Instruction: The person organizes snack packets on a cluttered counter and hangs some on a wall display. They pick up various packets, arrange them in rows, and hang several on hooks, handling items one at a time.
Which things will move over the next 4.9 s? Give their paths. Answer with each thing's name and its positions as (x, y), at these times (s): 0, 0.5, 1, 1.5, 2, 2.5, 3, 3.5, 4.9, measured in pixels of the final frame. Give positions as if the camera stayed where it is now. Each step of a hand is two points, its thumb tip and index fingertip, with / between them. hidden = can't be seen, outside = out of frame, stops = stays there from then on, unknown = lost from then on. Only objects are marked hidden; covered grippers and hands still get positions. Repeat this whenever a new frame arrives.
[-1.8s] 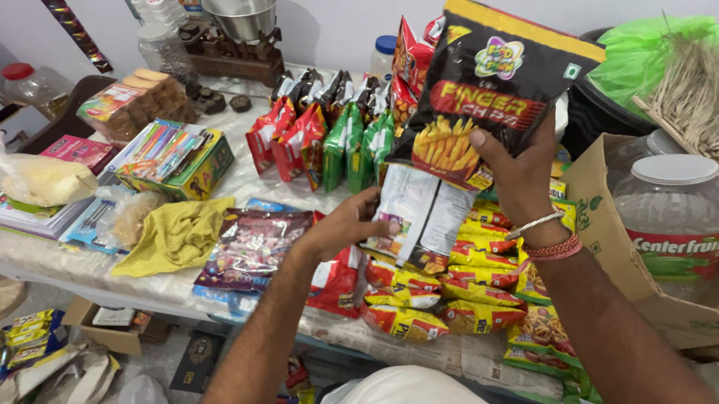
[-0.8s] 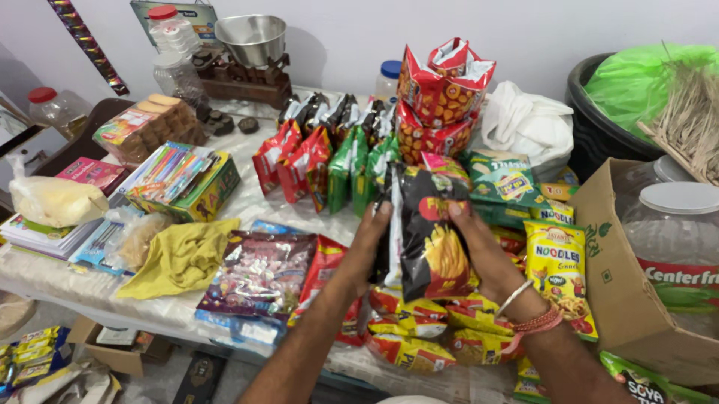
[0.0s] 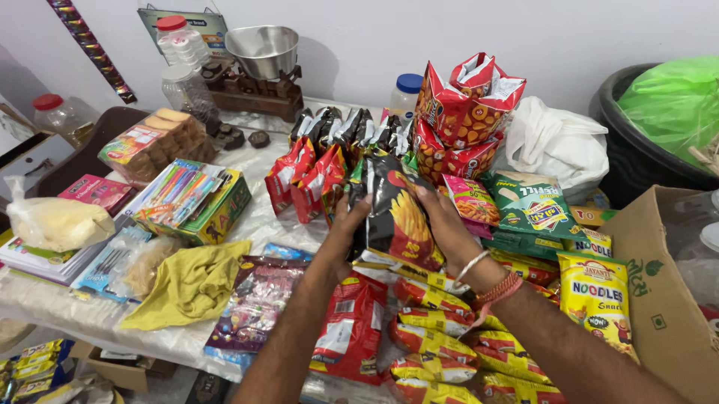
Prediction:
bunch of black Finger Chips packets: (395, 215) (377, 181) (337, 182) (269, 160) (193, 115) (217, 150) (218, 153) (223, 156) (237, 154)
left hand: (367, 200)/(364, 190) (336, 164)/(365, 167) (316, 170)/(326, 162) (242, 155)/(236, 156) (158, 87)/(177, 115) (213, 139)/(211, 136) (223, 145)/(218, 140) (229, 161)/(206, 139) (235, 159)/(213, 151)
right hand: (418, 184)/(396, 185) (391, 159)/(373, 167) (368, 152)/(358, 159) (280, 136)/(299, 125) (200, 105)/(225, 87) (215, 144)/(234, 138) (229, 155)/(227, 149) (262, 136)/(255, 130) (301, 187)/(295, 170)

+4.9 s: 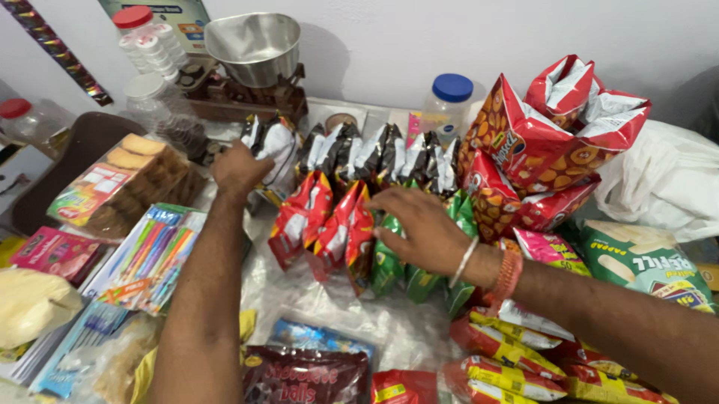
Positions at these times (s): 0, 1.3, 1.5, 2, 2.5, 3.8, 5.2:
bunch of black Finger Chips packets: (272, 155) (395, 123) (422, 131) (424, 119) (458, 119) (451, 118) hidden
left hand: (271, 163)/(242, 151) (395, 151)/(403, 127) (436, 179)/(447, 146) (383, 111)/(386, 118) (418, 110)/(407, 130) (396, 122)/(394, 129) (339, 396)/(318, 369)
right hand: (379, 233)/(369, 207) (433, 94)/(419, 119) (451, 110)/(436, 133) (427, 104)/(422, 118) (443, 131)/(477, 124) (423, 123)/(442, 90) outside/(469, 399)

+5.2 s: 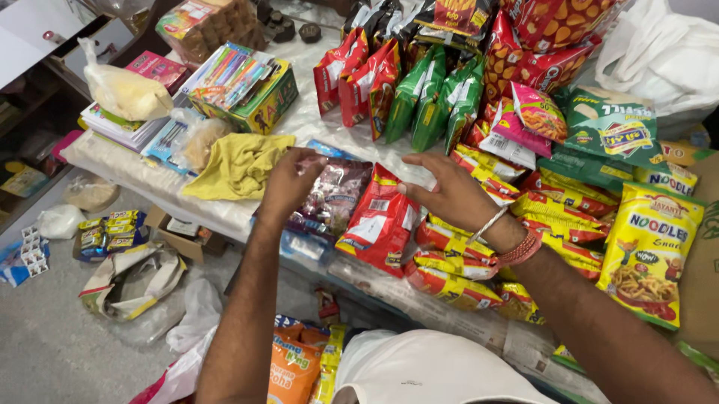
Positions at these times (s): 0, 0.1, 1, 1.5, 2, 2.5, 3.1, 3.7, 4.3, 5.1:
red and green soya chips packet: (380, 219) (380, 219) (416, 123) (414, 161) (416, 157) (387, 159) (376, 172) (385, 158) (403, 120) (371, 68)
bunch of red snack packets: (357, 79) (357, 79) (357, 79) (357, 79) (357, 79) (357, 79) (357, 79) (357, 79) (357, 79) (324, 57)
left hand: (326, 161)/(316, 154) (333, 177)/(323, 175) (373, 200)/(377, 192) (405, 246)/(414, 234) (342, 170)/(353, 173) (312, 153)/(317, 161) (314, 105)/(314, 114) (373, 74)/(371, 78) (352, 61)/(351, 53) (344, 80)/(316, 53)
right hand: (404, 190)/(406, 159) (402, 191)/(405, 161) (452, 140)/(431, 151) (465, 132)/(456, 129) (487, 131)/(476, 122) (469, 152)/(463, 148) (448, 157)/(447, 174) (404, 185)/(417, 133) (425, 124)/(429, 74) (358, 83)/(362, 80)

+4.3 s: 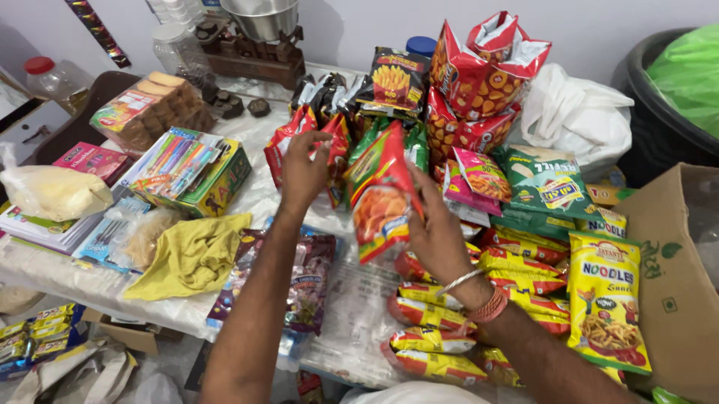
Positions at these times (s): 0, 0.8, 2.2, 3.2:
red and green soya chips packet: (382, 193) (341, 133) (343, 136) (338, 139)
bunch of red snack packets: (306, 146) (299, 132) (301, 143) (288, 139)
left hand: (330, 147)/(329, 139) (321, 156)/(293, 132) (277, 145)/(273, 136) (269, 147)/(270, 126)
right hand: (409, 212)/(408, 168) (337, 162)/(340, 159) (323, 173)/(325, 163) (326, 178)/(324, 169)

